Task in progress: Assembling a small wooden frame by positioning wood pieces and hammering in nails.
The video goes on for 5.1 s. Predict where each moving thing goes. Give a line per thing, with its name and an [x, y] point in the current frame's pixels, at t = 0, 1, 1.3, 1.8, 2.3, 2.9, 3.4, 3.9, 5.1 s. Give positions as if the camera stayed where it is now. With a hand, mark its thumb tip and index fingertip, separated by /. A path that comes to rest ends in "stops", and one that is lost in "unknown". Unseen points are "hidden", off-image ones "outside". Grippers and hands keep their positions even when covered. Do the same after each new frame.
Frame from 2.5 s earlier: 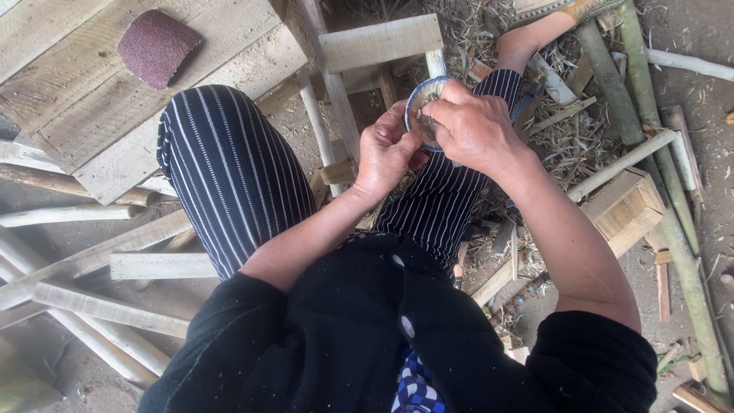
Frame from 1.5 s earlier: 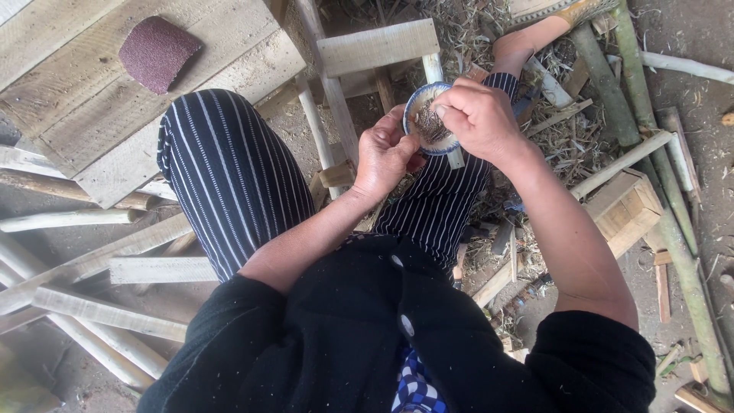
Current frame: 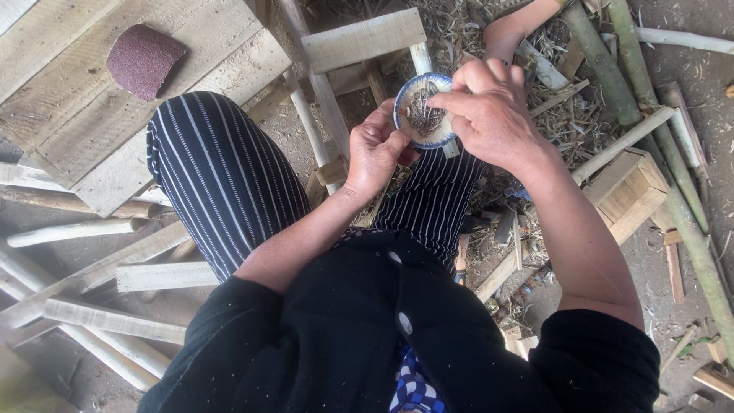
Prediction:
small blue-rimmed bowl of nails: [428, 111] [426, 110] [425, 109] [424, 105] [421, 102] [421, 102] [420, 103] [425, 105] [294, 153]
small metal nail: hidden hidden hidden hidden hidden hidden [417, 140] [439, 111] hidden
left hand: [407, 130]/[410, 101] [407, 127]/[407, 100] [406, 128]/[408, 99] [405, 126]/[406, 98] [402, 122]/[401, 94] [402, 123]/[398, 95] [402, 124]/[399, 95] [405, 124]/[403, 97] [279, 165]/[278, 155]
right hand: [453, 110]/[432, 103] [450, 113]/[433, 119] [454, 113]/[432, 117] [450, 113]/[432, 117] [438, 148]/[430, 122] [427, 141]/[424, 131] [418, 138]/[426, 138] [441, 112]/[442, 110] [579, 86]/[571, 94]

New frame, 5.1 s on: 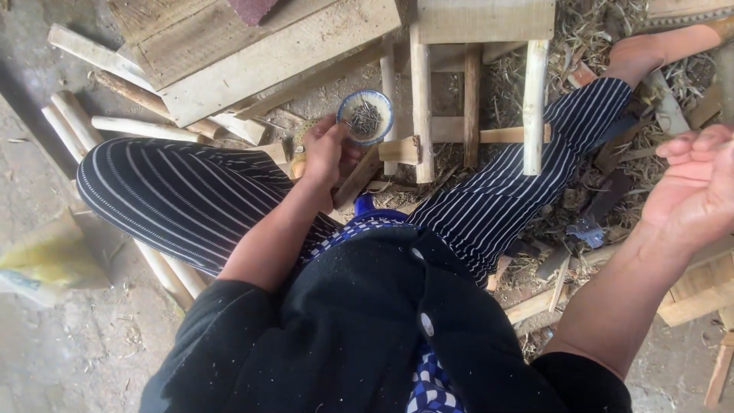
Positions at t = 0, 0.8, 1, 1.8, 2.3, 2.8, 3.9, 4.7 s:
small blue-rimmed bowl of nails: [365, 117] [337, 90] stops
small metal nail: hidden [572, 118] [529, 101] [433, 29] stops
left hand: [347, 125]/[349, 115] [346, 111]/[340, 110] [381, 91]/[383, 91] [414, 38]/[418, 38] [415, 36]/[420, 32] [416, 38]/[417, 34] [435, 38]/[431, 28] [434, 38]/[432, 38]
right hand: [724, 141]/[708, 148] [580, 121]/[588, 120] [535, 100]/[534, 103] [437, 30]/[440, 32] [433, 28]/[433, 31] [434, 29]/[436, 33] [430, 30]/[435, 30] [561, 57]/[569, 39]

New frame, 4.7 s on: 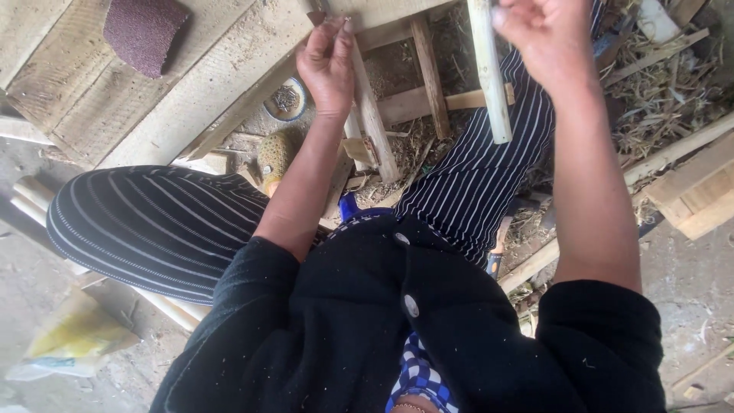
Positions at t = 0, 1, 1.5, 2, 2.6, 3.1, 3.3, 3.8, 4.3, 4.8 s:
left hand: [352, 27]/[351, 26] [349, 33]/[347, 26] [349, 36]/[346, 28] [351, 35]/[336, 17] [354, 36]/[346, 27] [352, 34]/[346, 23] [354, 34]/[346, 25] [354, 47]/[357, 61] [345, 35]/[337, 26] [342, 31]/[346, 43]
right hand: [496, 13]/outside [421, 49]/[415, 46] [347, 24]/[346, 29] [353, 12]/[357, 20] [355, 16]/[358, 23] [355, 16]/[359, 21] [359, 14]/[362, 22] [387, 42]/[407, 56] [543, 216]/[549, 216] [503, 226]/[508, 233]

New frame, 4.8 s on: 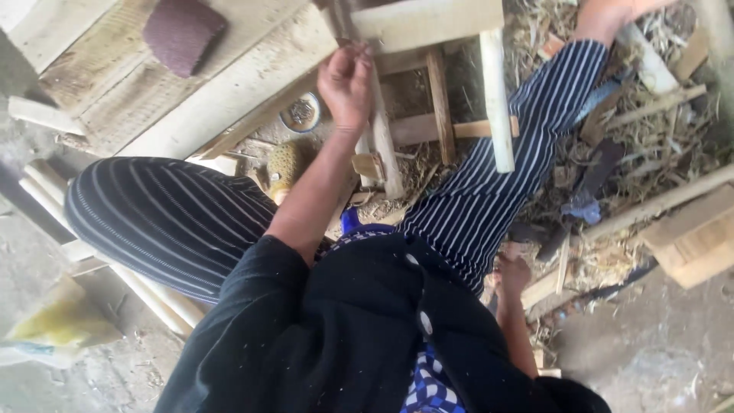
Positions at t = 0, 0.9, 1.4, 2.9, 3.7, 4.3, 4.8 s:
claw hammer: [505, 262] [427, 111] [345, 78] [370, 84] [376, 65] stops
small wooden frame: [427, 80] [427, 80] [427, 80] [405, 83] [403, 84] [398, 84] [407, 84]
left hand: [370, 49]/[371, 60] [379, 49]/[375, 45] [378, 55]/[375, 51] [365, 55]/[360, 52] [360, 50]/[381, 60] [354, 47]/[377, 63] [362, 55]/[381, 71]
right hand: [504, 252]/[509, 259] [457, 113]/[442, 89] [415, 83]/[407, 56] [440, 88]/[437, 62] [438, 69]/[433, 42] stops

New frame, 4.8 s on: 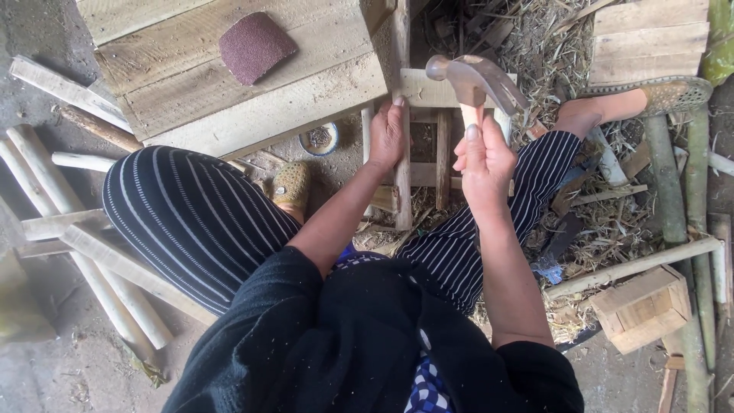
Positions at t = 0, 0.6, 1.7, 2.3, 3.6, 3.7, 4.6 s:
claw hammer: [473, 115] [453, 122] [482, 121] [453, 127] [493, 136] [477, 131] [448, 131]
left hand: [398, 103]/[407, 119] [394, 102]/[404, 114] [391, 101]/[402, 109] [392, 101]/[403, 110] [392, 95]/[403, 101] stops
right hand: [471, 131]/[472, 104] [459, 135]/[454, 114] [478, 138]/[477, 113] [459, 144]/[458, 122] [483, 147]/[485, 124] [467, 145]/[467, 123] [451, 142]/[449, 121]

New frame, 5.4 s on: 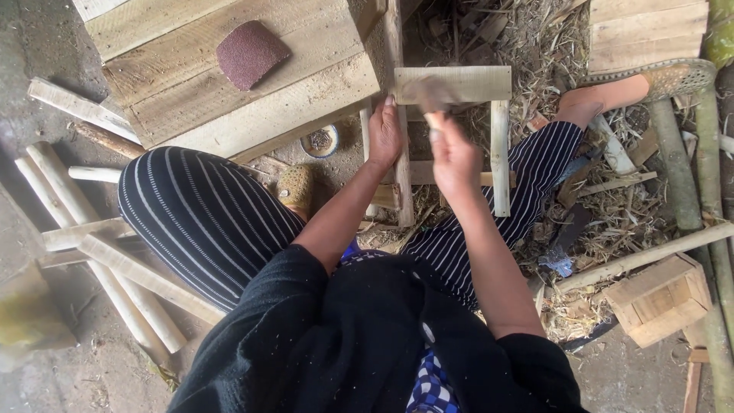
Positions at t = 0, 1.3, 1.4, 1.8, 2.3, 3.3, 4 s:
claw hammer: [436, 118] [563, 281] [547, 291] [525, 308] stops
small wooden frame: [438, 134] [444, 129] [447, 129] [449, 133] [453, 133] [481, 116] [480, 99]
left hand: [390, 99]/[399, 99] [389, 97]/[398, 97] [391, 95]/[400, 99] [395, 96]/[405, 103] [412, 102]/[411, 105] [458, 43]/[456, 70] [454, 33]/[450, 55]
right hand: [446, 133]/[440, 117] [569, 267]/[572, 263] [540, 286]/[546, 286] [552, 220]/[566, 211] [486, 192]/[501, 170] [491, 184]/[511, 171] [485, 173]/[504, 163]

